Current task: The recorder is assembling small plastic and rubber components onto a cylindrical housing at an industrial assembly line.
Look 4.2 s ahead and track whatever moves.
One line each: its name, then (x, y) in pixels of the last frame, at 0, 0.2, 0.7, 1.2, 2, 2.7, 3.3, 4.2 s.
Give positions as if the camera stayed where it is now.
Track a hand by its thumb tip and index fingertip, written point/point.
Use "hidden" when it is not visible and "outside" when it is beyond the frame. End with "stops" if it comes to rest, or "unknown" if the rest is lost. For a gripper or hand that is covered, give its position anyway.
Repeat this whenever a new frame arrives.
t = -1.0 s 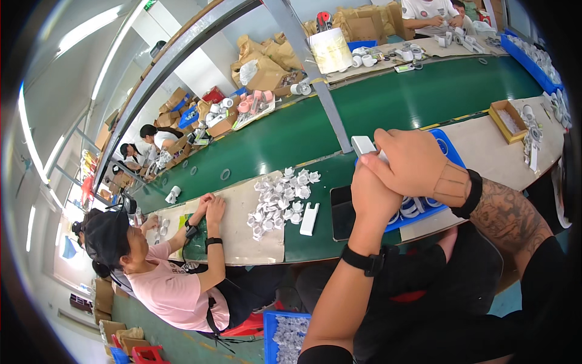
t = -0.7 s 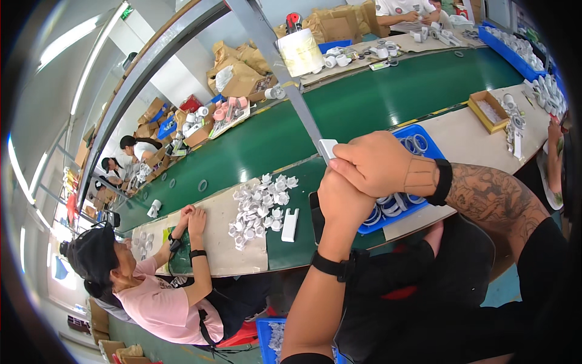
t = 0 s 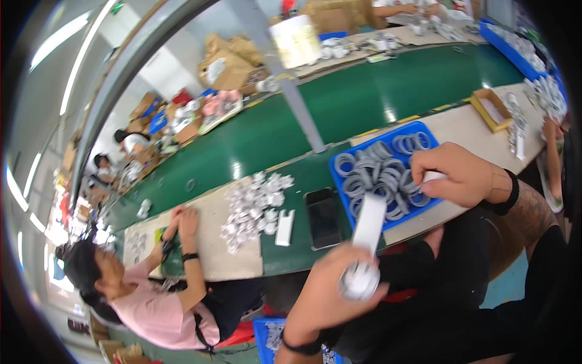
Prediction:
white cylindrical housing with handle: (362, 264) (352, 324) (373, 285) (377, 281) (391, 302) (393, 292) (396, 284) (368, 295)
white plastic ring cap: (434, 177) (490, 173) (441, 142) (385, 142) (333, 133) stops
left hand: (383, 291)/(375, 266) (362, 349)/(367, 329) (383, 302)/(383, 290) (386, 287)/(388, 277) (405, 317)/(408, 295) (404, 344)/(405, 319) (389, 303)/(402, 297) (404, 322)/(395, 305)
right hand: (428, 189)/(426, 183) (492, 151)/(476, 168) (455, 112)/(428, 133) (381, 125)/(377, 135) (405, 305)/(396, 302) (400, 332)/(387, 330) (399, 333)/(393, 329) (400, 328)/(397, 322)

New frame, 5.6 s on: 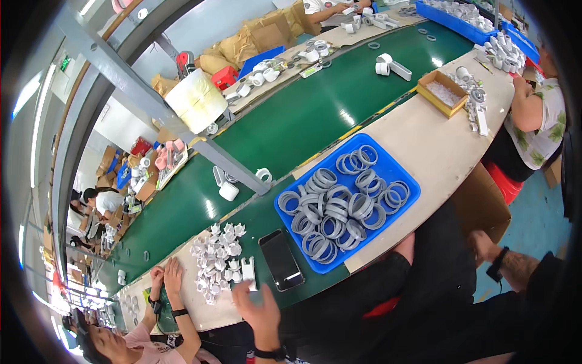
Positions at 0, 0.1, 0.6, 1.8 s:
left hand: (261, 286)/(250, 281) (285, 303)/(275, 299) (291, 274)/(274, 274) (299, 273)/(282, 270)
right hand: (475, 241)/(471, 245) (465, 219)/(462, 222) (478, 223)/(480, 216) (398, 71)/(387, 56)

